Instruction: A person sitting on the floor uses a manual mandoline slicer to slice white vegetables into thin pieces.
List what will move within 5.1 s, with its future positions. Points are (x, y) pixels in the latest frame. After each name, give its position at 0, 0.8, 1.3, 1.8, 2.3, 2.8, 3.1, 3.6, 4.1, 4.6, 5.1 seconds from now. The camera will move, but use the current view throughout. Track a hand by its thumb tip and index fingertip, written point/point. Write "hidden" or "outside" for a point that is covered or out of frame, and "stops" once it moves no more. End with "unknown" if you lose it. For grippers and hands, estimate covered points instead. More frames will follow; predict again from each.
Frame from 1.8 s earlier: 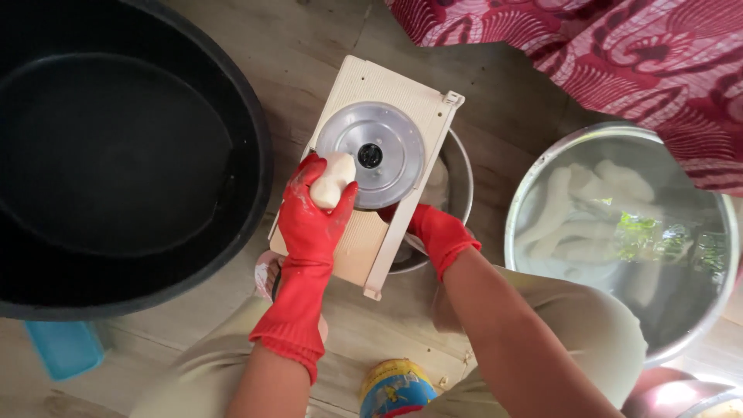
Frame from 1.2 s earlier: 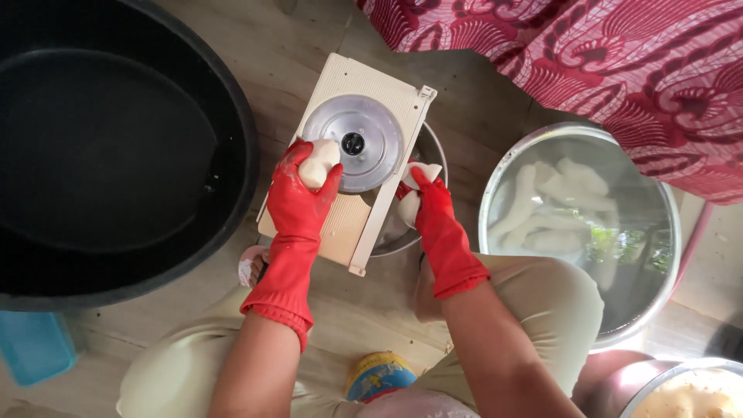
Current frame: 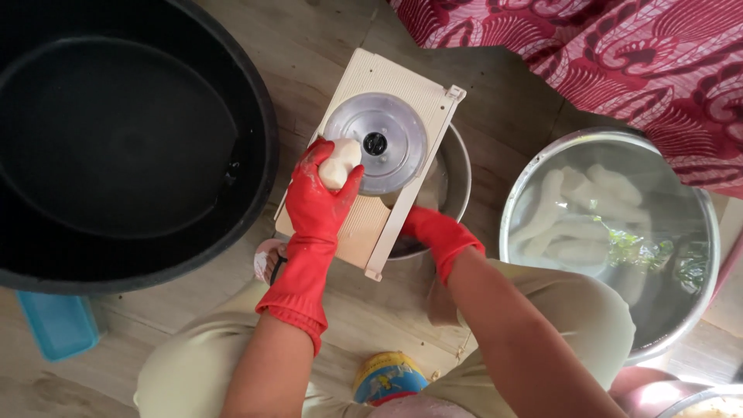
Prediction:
right hand: (392, 185)/(405, 180) (450, 174)/(464, 165) (430, 193)/(438, 181) (435, 180)/(442, 171) (394, 141)/(407, 131) (421, 180)/(430, 173) (437, 198)/(444, 191) (435, 208)/(438, 203) (398, 158)/(401, 158) (406, 174)/(407, 173) (441, 174)/(452, 165)

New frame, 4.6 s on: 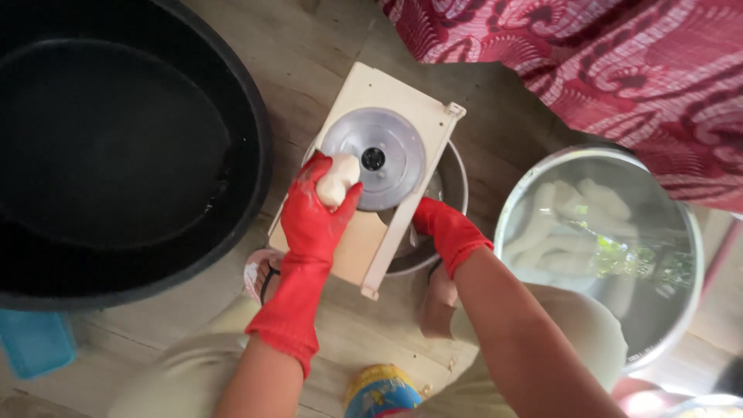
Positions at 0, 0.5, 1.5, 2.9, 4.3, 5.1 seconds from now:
peeled white vegetable chunk: (338, 180) (336, 184) (338, 186) (385, 247) (381, 201) (370, 249)
cream mandoline slicer with metal disc: (367, 179) (362, 187) (363, 188) (388, 198) stops
left hand: (368, 191)/(333, 166) (365, 192)/(330, 168) (365, 194)/(333, 171) (394, 266)/(378, 241) (393, 214)/(375, 188) (384, 258)/(368, 231)
right hand: (402, 194)/(402, 192) (438, 197)/(448, 187) (443, 212)/(437, 202) (408, 207)/(441, 197) stops

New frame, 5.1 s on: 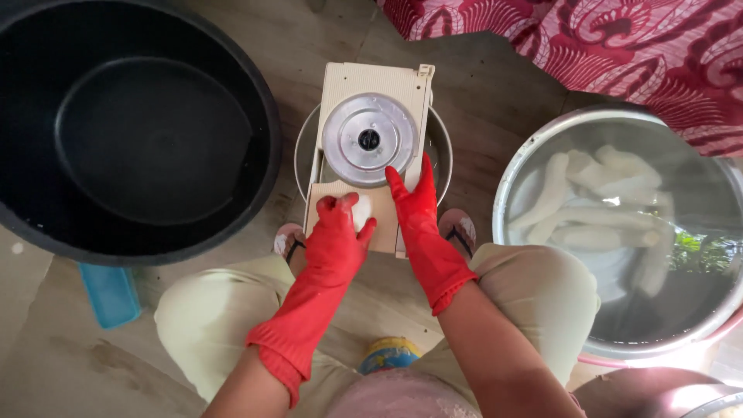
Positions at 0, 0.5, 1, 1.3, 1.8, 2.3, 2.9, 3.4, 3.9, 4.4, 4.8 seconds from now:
peeled white vegetable chunk: (359, 211) (365, 210) (364, 203) (377, 158) (375, 155) (376, 151) (378, 159) (379, 158) (378, 158) (380, 160) (376, 172)
left hand: (372, 219)/(358, 195) (376, 220)/(362, 197) (377, 214)/(363, 191) (389, 170)/(371, 147) (386, 169)/(369, 145) (389, 169)/(369, 142) (389, 174)/(371, 149) (389, 170)/(372, 147) (388, 168)/(372, 144) (391, 169)/(374, 145) (387, 183)/(369, 159)

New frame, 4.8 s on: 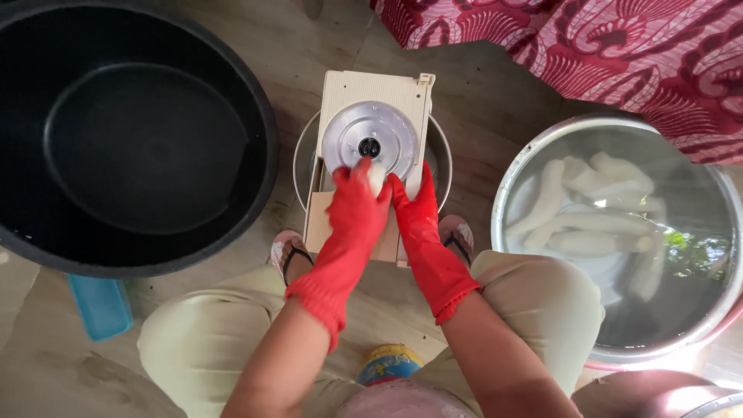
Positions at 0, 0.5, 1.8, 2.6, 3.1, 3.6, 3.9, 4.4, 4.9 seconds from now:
peeled white vegetable chunk: (375, 178) (373, 179) (369, 164) (367, 219) (372, 205) (370, 207) (381, 161) stops
left hand: (386, 188)/(368, 164) (383, 189)/(367, 165) (376, 154)/(380, 141) (367, 197)/(370, 182) (370, 177)/(375, 169) (366, 179)/(373, 171) (367, 138)/(374, 127) stops

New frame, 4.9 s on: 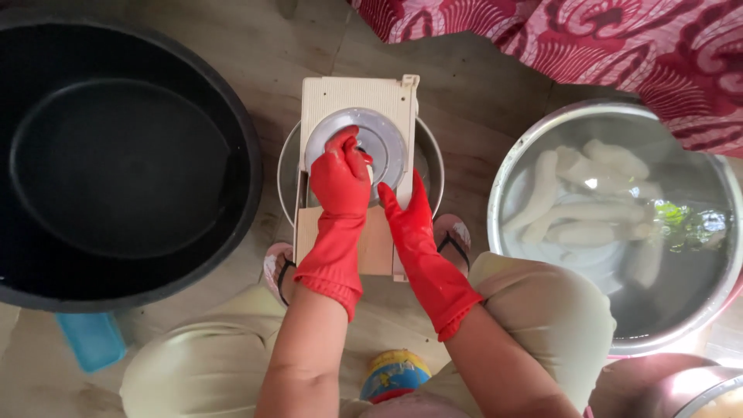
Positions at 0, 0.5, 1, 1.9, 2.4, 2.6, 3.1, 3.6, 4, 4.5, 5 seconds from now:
peeled white vegetable chunk: (369, 173) (369, 174) (370, 174) (366, 196) (363, 198) (370, 176) (363, 198) (327, 246) (330, 243) (318, 240) (300, 265)
left hand: (355, 152)/(358, 137) (354, 150)/(360, 137) (354, 148)/(362, 135) (356, 171)/(363, 159) (353, 177)/(361, 167) (354, 144)/(360, 135) (371, 209)/(362, 178) (331, 238)/(323, 220) (298, 235)/(326, 212) (279, 229)/(320, 220) (302, 259)/(300, 222)
right hand: (373, 176)/(411, 167) (371, 178)/(408, 168) (375, 176)/(411, 167) (378, 173)/(413, 166) (373, 176)/(409, 167) (376, 176)/(411, 167) (384, 183)/(419, 171) (386, 200)/(426, 176) (386, 215)/(423, 188) stops

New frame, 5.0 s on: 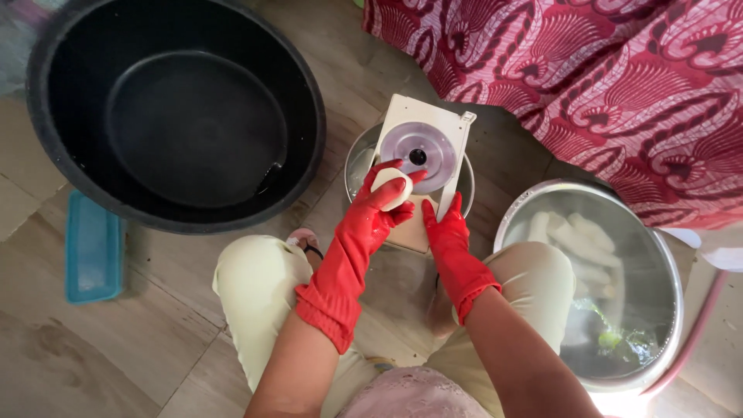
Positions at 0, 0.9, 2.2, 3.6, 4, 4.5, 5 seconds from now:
peeled white vegetable chunk: (391, 188) (410, 210) (404, 208) (419, 176) (423, 172) stops
left hand: (402, 178)/(399, 161) (416, 221)/(410, 191) (402, 222)/(412, 192) (418, 190)/(429, 161) (420, 177)/(429, 159) stops
right hand: (427, 203)/(459, 196) (432, 202)/(461, 196) (427, 189)/(448, 190) stops

